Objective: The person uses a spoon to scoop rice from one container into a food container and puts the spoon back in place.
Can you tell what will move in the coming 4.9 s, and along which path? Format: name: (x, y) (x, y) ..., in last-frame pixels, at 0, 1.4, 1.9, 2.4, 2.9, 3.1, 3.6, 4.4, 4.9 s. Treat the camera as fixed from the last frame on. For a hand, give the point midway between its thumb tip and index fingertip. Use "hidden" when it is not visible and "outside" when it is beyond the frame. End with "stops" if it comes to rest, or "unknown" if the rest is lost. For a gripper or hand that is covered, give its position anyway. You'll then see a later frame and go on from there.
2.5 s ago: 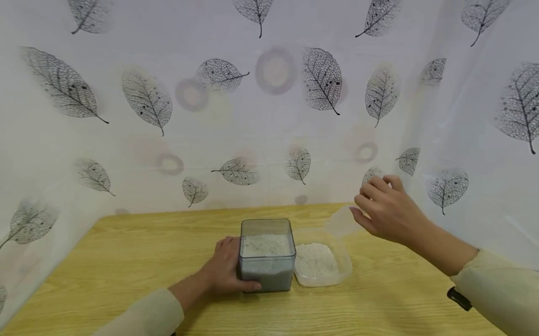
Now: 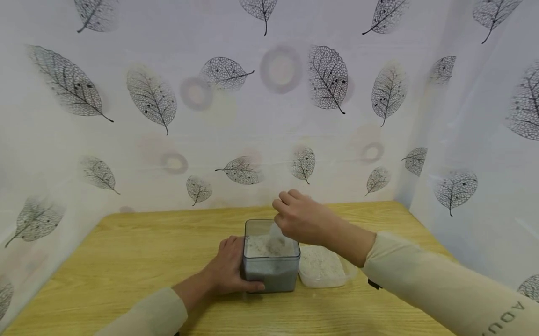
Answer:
translucent plastic scoop: (277, 235) hidden (295, 217) (328, 218) (344, 237) (345, 238) (336, 225) (276, 225) (270, 235)

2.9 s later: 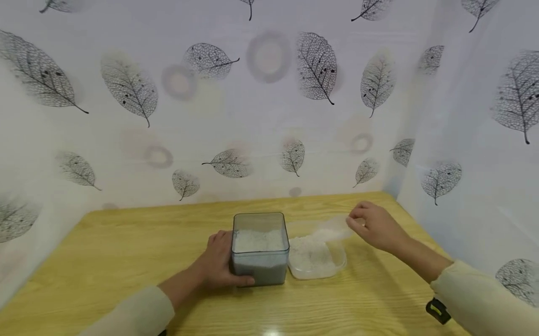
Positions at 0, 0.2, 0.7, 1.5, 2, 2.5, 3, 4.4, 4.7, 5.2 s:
translucent plastic scoop: (334, 230) (334, 231) (325, 219) (265, 220) (259, 230) (257, 235) (257, 236) (259, 235) (262, 228) (275, 214)
right hand: (346, 223) (347, 223) (338, 205) (280, 208) (273, 220) (270, 225) (269, 225) (274, 225) (279, 219) (295, 208)

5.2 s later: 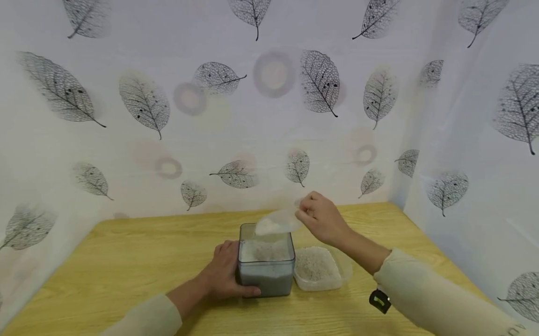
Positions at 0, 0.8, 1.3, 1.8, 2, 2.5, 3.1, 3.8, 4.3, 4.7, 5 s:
translucent plastic scoop: (280, 222) (326, 237) (331, 256) (315, 213) (299, 214) (273, 239) (267, 247) (267, 245) (267, 245) (267, 242) (270, 240)
right hand: (299, 217) (342, 233) (339, 241) (335, 202) (321, 203) (288, 223) (278, 243) (281, 241) (282, 241) (285, 238) (291, 237)

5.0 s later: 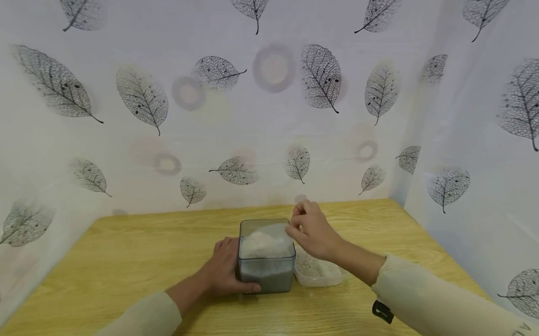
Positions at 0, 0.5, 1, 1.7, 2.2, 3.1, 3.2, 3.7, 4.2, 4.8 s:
translucent plastic scoop: (270, 237) (283, 223) (323, 221) (361, 251) (360, 248) (307, 214) (299, 215) (272, 232) (268, 242) (267, 241)
right hand: (291, 234) (307, 222) (347, 222) (382, 245) (383, 236) (336, 204) (326, 205) (289, 219) (283, 232) (283, 232)

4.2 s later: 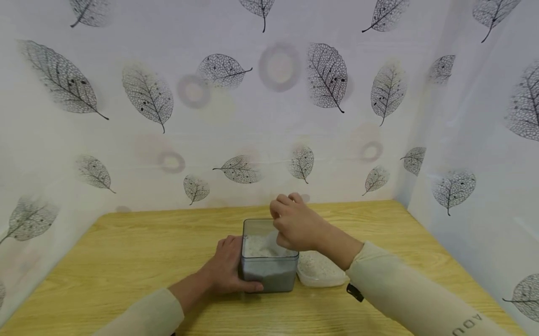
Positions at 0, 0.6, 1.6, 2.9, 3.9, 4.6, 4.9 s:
translucent plastic scoop: (272, 242) (271, 240) (276, 223) (324, 238) (292, 212) (261, 246) (261, 246)
right hand: (286, 232) (287, 232) (301, 221) (343, 232) (316, 203) (273, 233) (273, 239)

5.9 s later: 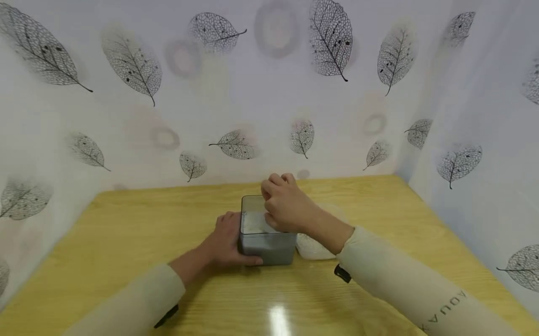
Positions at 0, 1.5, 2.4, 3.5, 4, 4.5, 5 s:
translucent plastic scoop: (259, 222) (263, 219) (278, 205) (343, 207) (357, 210) (354, 209) (340, 198)
right hand: (274, 217) (283, 210) (298, 202) (364, 207) (380, 211) (382, 208) (367, 194)

